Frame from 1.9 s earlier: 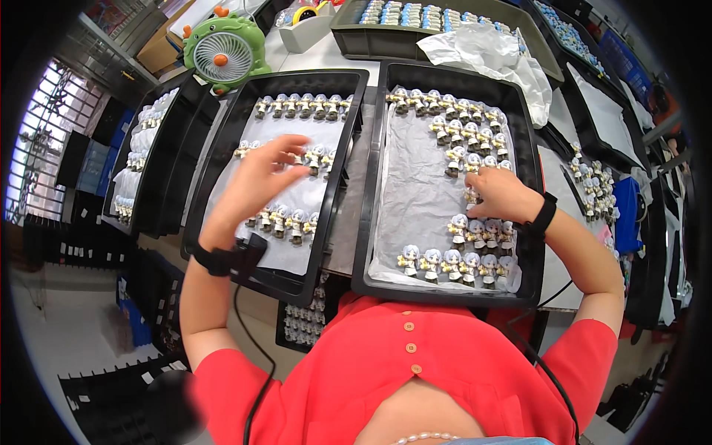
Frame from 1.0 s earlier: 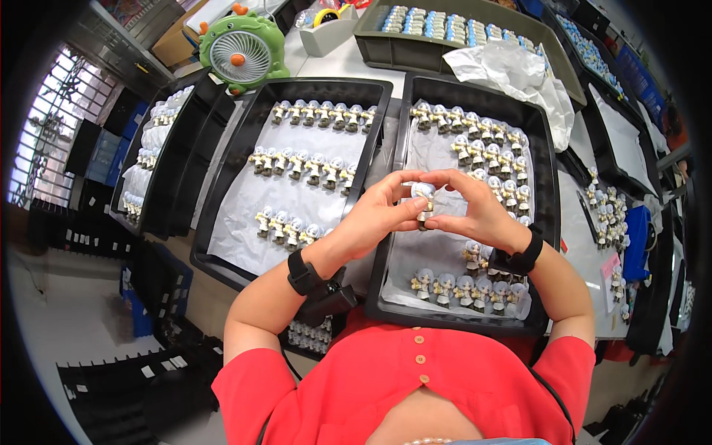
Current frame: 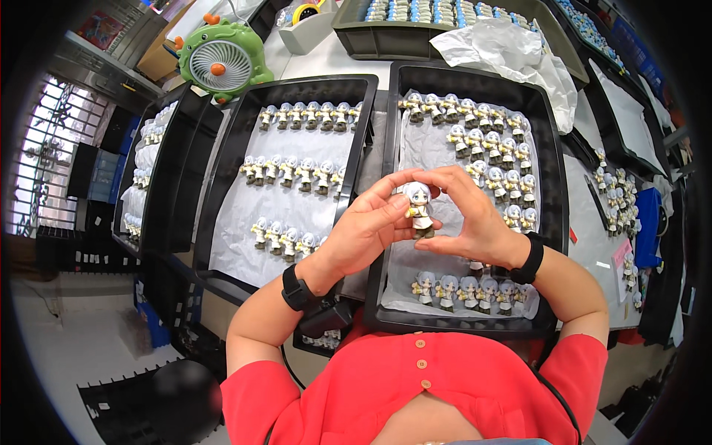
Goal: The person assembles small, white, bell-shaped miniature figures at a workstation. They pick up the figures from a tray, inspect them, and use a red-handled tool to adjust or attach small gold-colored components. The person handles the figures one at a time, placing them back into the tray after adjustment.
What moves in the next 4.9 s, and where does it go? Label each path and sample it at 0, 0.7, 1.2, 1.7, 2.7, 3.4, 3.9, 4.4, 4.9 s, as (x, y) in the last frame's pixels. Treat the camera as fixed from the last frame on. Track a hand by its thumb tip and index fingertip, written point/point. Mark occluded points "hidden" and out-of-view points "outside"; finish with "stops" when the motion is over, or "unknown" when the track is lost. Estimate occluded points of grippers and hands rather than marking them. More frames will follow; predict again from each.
white and gold miniature figure: (419, 208) (420, 202) (420, 202) (415, 212) (419, 201) (415, 194) (288, 178) (395, 197) (398, 196)
left hand: (404, 194)/(421, 172) (403, 192)/(414, 164) (408, 196)/(407, 179) (425, 221)/(424, 181) (402, 188)/(428, 168) (403, 190)/(418, 163) (286, 182)/(289, 152) (395, 206)/(401, 162) (399, 202)/(401, 160)
right hand: (426, 242)/(417, 176) (427, 231)/(421, 174) (427, 233)/(426, 175) (427, 235)/(417, 202) (422, 237)/(427, 171) (424, 228)/(434, 196) (436, 205)/(432, 195) (425, 223)/(412, 225) (426, 219)/(414, 224)

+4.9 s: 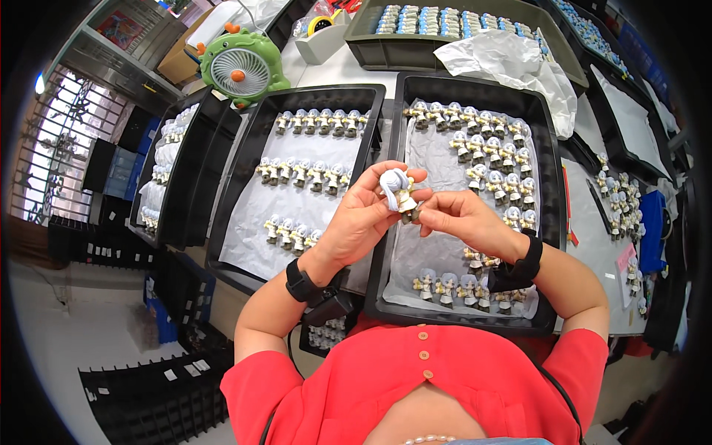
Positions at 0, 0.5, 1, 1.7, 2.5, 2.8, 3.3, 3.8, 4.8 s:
white and gold miniature figure: (398, 192) (400, 196) (389, 193) (395, 198) (371, 180) (376, 185) stops
slim black utility knife: (599, 205) (599, 205) (599, 205) (595, 194) (440, 215) (436, 223) stops
left hand: (397, 196)/(402, 160) (397, 200)/(405, 165) (388, 201)/(389, 165) (395, 214)/(397, 168) (374, 189)/(365, 150) (376, 192)/(372, 153) (379, 193)/(374, 154) unknown
right hand: (424, 214)/(414, 221) (423, 218)/(415, 220) (451, 223)/(441, 217) (592, 202)/(598, 193) (440, 230)/(418, 185) (438, 236)/(414, 192) stops

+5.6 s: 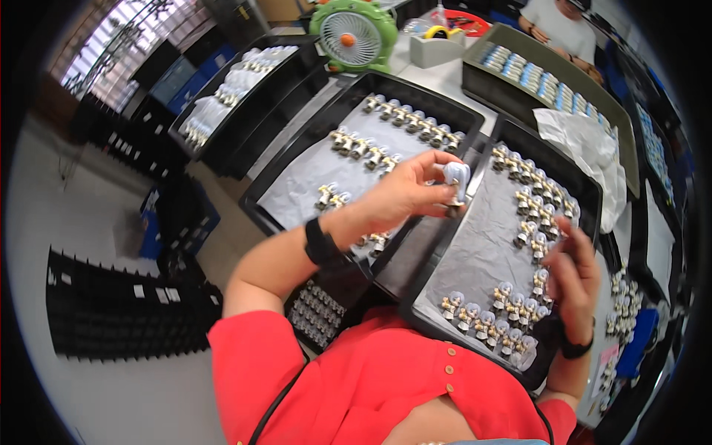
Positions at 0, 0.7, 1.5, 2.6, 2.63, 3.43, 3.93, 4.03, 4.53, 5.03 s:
white and gold miniature figure: (456, 185) (310, 187) hidden hidden hidden hidden hidden hidden hidden hidden
white and gold miniature figure: (502, 295) (502, 295) (502, 295) hidden hidden hidden hidden hidden (489, 256) (492, 262)
slim black utility knife: (575, 273) (606, 279) (595, 311) stops
left hand: (457, 190)/(460, 166) (312, 188)/(315, 177) (395, 214)/(415, 193) (469, 193)/(473, 192) (463, 192)/(469, 192) (461, 198)/(470, 188) (461, 202)/(469, 192) (462, 207)/(473, 202) (470, 219)/(480, 216) (468, 220)/(477, 216)
right hand: (560, 257)/(559, 218) (601, 283)/(604, 274) (512, 273)/(513, 250) (472, 189)/(486, 159) (465, 192)/(479, 160) (421, 191)/(425, 171) (425, 197)/(454, 155) (426, 202)/(454, 158) (433, 222)/(458, 179) (439, 246)/(466, 194)

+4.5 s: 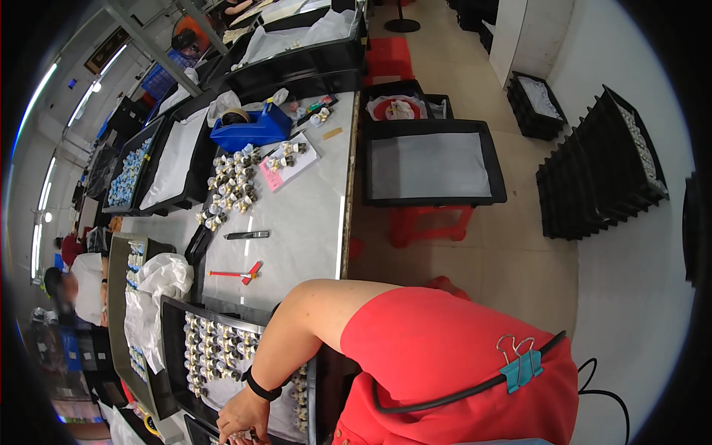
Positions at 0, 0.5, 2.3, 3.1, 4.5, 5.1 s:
left hand: (237, 438)/(233, 425) (241, 433)/(236, 423) outside/(228, 435) (254, 438)/(234, 424) (239, 439)/(231, 420) (239, 440)/(235, 425)
right hand: (261, 443)/(223, 443) (274, 432)/(228, 434) (263, 442)/(221, 443) (265, 425)/(219, 430) (262, 425)/(212, 418) (263, 427)/(214, 416)

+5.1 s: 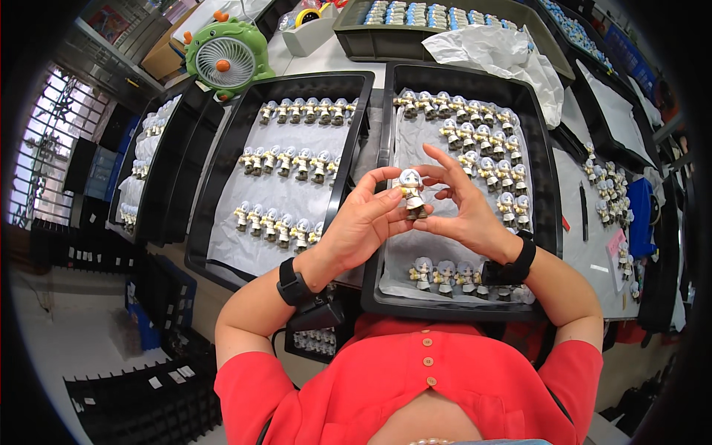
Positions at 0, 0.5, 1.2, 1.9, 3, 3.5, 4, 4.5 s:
white and gold miniature figure: (412, 192) (416, 205) (414, 200) (411, 200) hidden hidden hidden (227, 219)
left hand: (397, 186)/(405, 172) (418, 209)/(425, 183) (406, 192)/(423, 178) (402, 189)/(428, 179) (228, 200)/(228, 192) (228, 200)/(231, 195) (249, 212)/(243, 189) (266, 240)/(264, 209)
right hand: (421, 226)/(427, 147) (419, 234)/(415, 173) (419, 240)/(421, 155) (423, 231)/(418, 164) (425, 228)/(413, 190) (423, 232)/(410, 207) (449, 252)/(434, 221) (501, 71)/(506, 63)

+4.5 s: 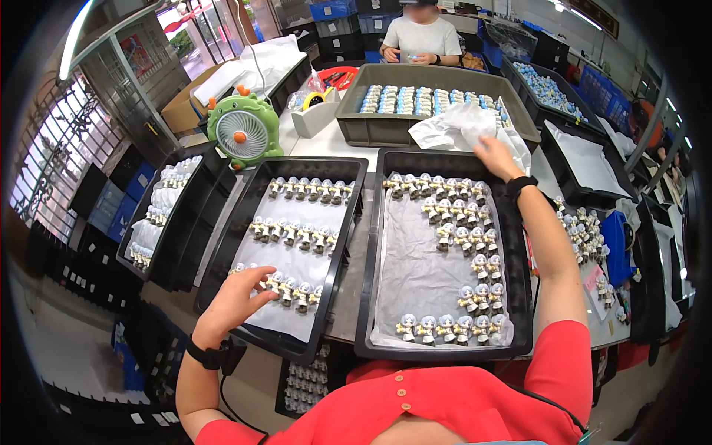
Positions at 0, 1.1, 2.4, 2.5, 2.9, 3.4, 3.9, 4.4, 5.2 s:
crumpled white paper sheet: (458, 127) (439, 246) (439, 232) (437, 234) (433, 245) (437, 256) stops
crumpled white paper sheet: (514, 150) (514, 150) (514, 150) (514, 150) (514, 150) (505, 149) (502, 109) (428, 147) (365, 173)
left hand: (273, 296)/(273, 270) (368, 169)/(367, 172) (408, 253)/(387, 208) (408, 257)/(389, 215) (390, 252)/(396, 215) (394, 267)/(402, 233) (420, 225)/(411, 197) (355, 175)/(358, 167) (283, 180)/(293, 174)
right hand: (473, 148)/(479, 139) (489, 334)/(472, 322) (495, 194)/(514, 160) (493, 217)/(495, 176) (501, 225)/(491, 214) (527, 165)/(522, 157) (554, 153)/(547, 132) (528, 173)/(520, 151) (447, 209)/(470, 162)

